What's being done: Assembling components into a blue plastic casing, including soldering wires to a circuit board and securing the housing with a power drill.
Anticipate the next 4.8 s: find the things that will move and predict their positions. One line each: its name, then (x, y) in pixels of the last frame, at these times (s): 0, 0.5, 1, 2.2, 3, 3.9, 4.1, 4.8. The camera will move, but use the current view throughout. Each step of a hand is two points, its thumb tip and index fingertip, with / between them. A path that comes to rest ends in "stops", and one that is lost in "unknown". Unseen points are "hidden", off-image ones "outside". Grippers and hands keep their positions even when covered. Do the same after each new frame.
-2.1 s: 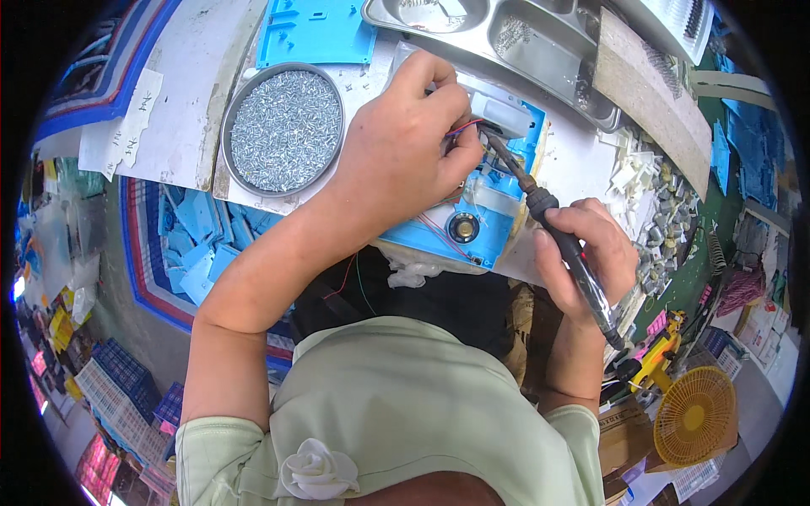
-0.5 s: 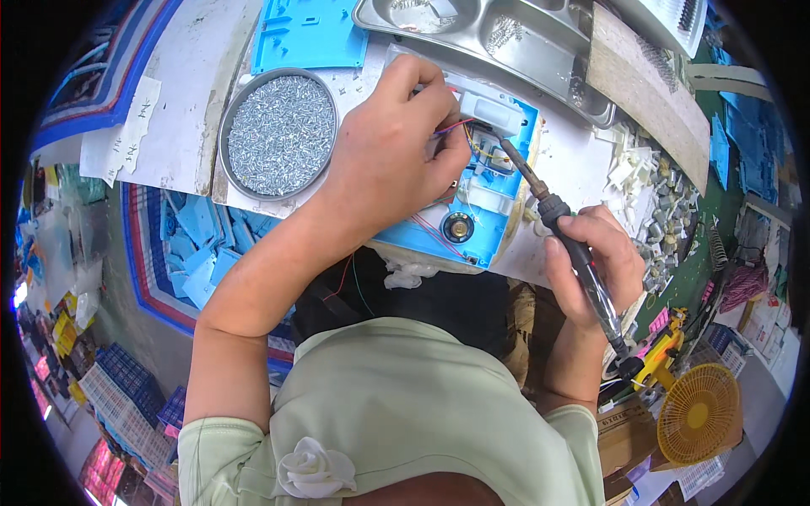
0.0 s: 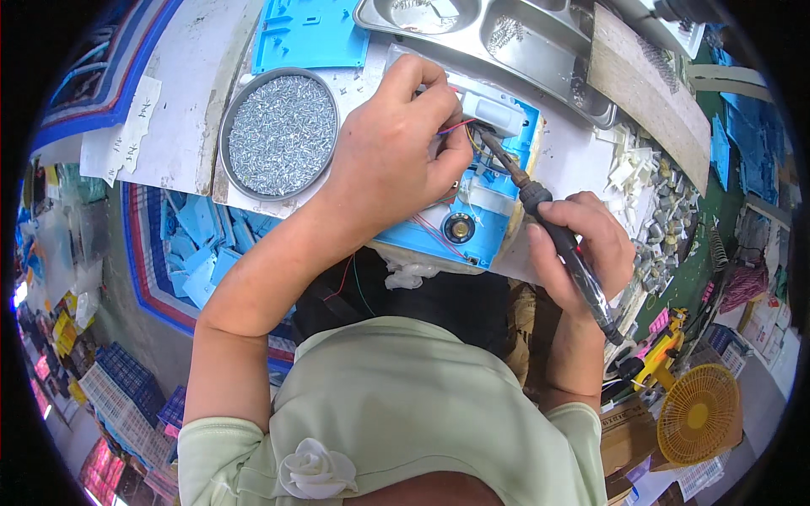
black soldering iron: (554, 225) (554, 224) (557, 229) (616, 271) (546, 185) (577, 257) (523, 223) (594, 277)
red and blue wires: (457, 124) (457, 124) (457, 125) (440, 118) stops
left hand: (458, 132)/(450, 120) (456, 129)/(451, 118) (456, 128)/(451, 118) (447, 199)/(463, 191) (469, 185)/(470, 177) (438, 204)/(450, 194) (437, 208)/(452, 195) (438, 206)/(452, 200)
right hand: (529, 223)/(551, 205) (527, 221)/(550, 202) (531, 230)/(553, 211) (596, 270)/(621, 260) (505, 208)/(543, 163) (552, 278)/(570, 244) (474, 253)/(505, 214) (593, 295)/(603, 267)

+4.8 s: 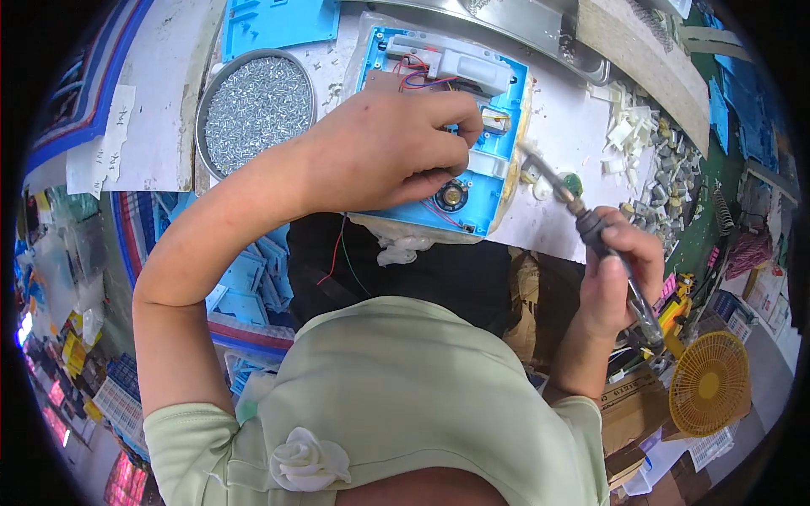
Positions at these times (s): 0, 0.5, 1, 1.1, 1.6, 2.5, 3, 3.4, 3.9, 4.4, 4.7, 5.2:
black soldering iron: (600, 240) (553, 245) (549, 245) (549, 244) (558, 249) (575, 243) (610, 246) (619, 251) (598, 253) (560, 252) stops
left hand: (426, 174)/(440, 166) (421, 177)/(438, 168) (425, 174)/(439, 165) (425, 174)/(439, 165) (426, 174)/(439, 166) (443, 166)/(453, 159) (444, 106)/(456, 92) (449, 153)/(474, 148) (441, 176)/(455, 163) (450, 173)/(455, 162) stops
right hand: (600, 259)/(609, 229) (544, 261)/(550, 240) (542, 261)/(546, 238) (543, 259)/(546, 234) (549, 260)/(556, 236) (560, 260)/(568, 233) (596, 261)/(605, 232) (597, 264)/(605, 236) (574, 264)/(583, 237) (546, 265)/(553, 242) (543, 262)/(547, 238) (544, 264)/(554, 240)

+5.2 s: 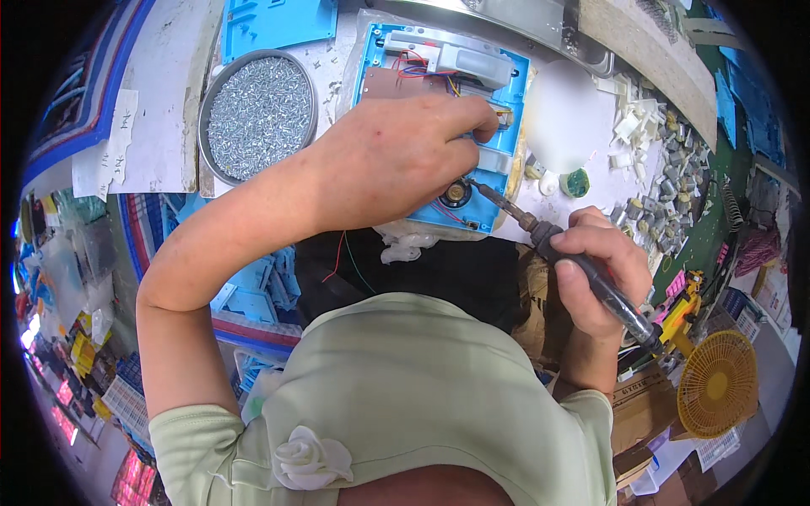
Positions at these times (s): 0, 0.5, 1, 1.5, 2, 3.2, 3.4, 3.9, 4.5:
black soldering iron: (561, 250) (590, 251) (616, 257) (724, 331) (737, 218) stops
left hand: (451, 170)/(455, 158) (447, 172)/(455, 157) (442, 205)/(461, 185) (415, 199)/(417, 153) (389, 182)/(399, 153) (483, 104)/(486, 88) (490, 101)/(491, 85) (493, 101)/(494, 85) (479, 118)/(485, 107)
right hand: (549, 261)/(559, 237) (582, 266)/(592, 236) (605, 270)/(617, 241) (729, 321)/(728, 322) (714, 248)/(709, 222) (517, 125)/(529, 122) (526, 123)/(532, 133) (515, 117)/(529, 129) (517, 119)/(537, 126)

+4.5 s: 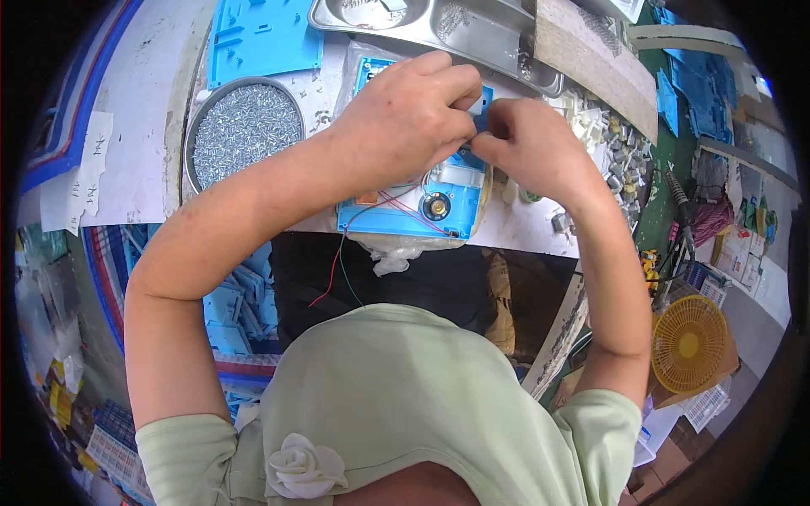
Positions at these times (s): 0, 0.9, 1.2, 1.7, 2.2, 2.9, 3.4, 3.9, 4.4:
blue plastic casing cover: hidden hidden (664, 92) (682, 157) (442, 157) (415, 152) stops
left hand: (450, 141)/(456, 132) (438, 128)/(446, 112) (443, 129)/(453, 107) (473, 143)/(503, 92) (405, 173)/(375, 77) (365, 190)/(345, 138) (248, 166)/(239, 162) (245, 146)/(233, 154) (366, 86)/(342, 82)
right hand: (481, 140)/(497, 144) (581, 74)/(576, 77) (664, 100)/(667, 98) (750, 199)/(751, 160) (476, 214)/(508, 161) (464, 210)/(458, 144) (470, 169)/(466, 147) (301, 106)/(298, 96) (530, 105)/(519, 89)

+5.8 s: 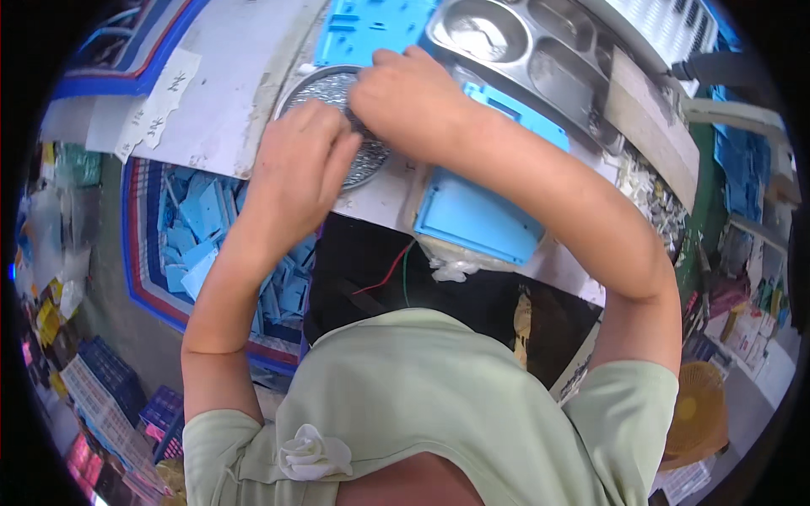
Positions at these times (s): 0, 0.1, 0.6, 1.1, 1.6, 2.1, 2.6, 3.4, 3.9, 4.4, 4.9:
grey electric screwdriver: (732, 71) (732, 71) hidden hidden hidden (717, 78) (689, 306) (669, 331) (655, 331) (681, 250) (685, 160)
left hand: (362, 148)/(350, 144) (414, 179)/(409, 173) (502, 235)/(520, 225) (336, 150)/(329, 147) (341, 129)/(336, 126) (457, 206)/(459, 194) (490, 233)/(500, 224) (467, 199)/(446, 190) (482, 209)/(478, 203) (484, 209)/(477, 202) (477, 218)/(469, 215)
right hand: (384, 118)/(383, 114) (395, 91)/(396, 84) (570, 204)/(570, 195) (539, 188)/(552, 187) (529, 199)/(546, 180) unknown

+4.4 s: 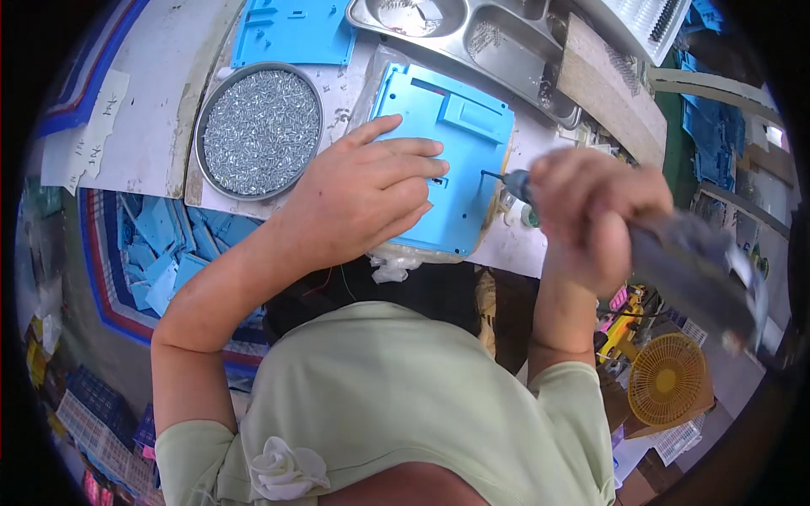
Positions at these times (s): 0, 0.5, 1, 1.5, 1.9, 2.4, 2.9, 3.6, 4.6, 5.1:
grey electric screwdriver: (645, 243) (651, 135) (679, 215) (653, 81) outside (547, 33) (464, 105) (461, 222) (434, 359) (490, 382)
left hand: (418, 202)/(408, 197) (411, 212)/(400, 211) (414, 189)/(425, 177) (301, 125)/(293, 105) (283, 126)/(269, 130) (316, 152)/(311, 142) (352, 168)/(344, 150) (270, 125)/(260, 129) (286, 189)/(287, 144) (329, 169)/(341, 151)
right hand: (602, 228)/(602, 210) (597, 90)/(591, 101) (721, 314)/(695, 212) (669, 56)/(620, 14) outside (425, 12)/(448, 30) (548, 118)/(398, 44) (298, 235)/(351, 191) (335, 370)/(378, 291) (374, 387)/(396, 285)

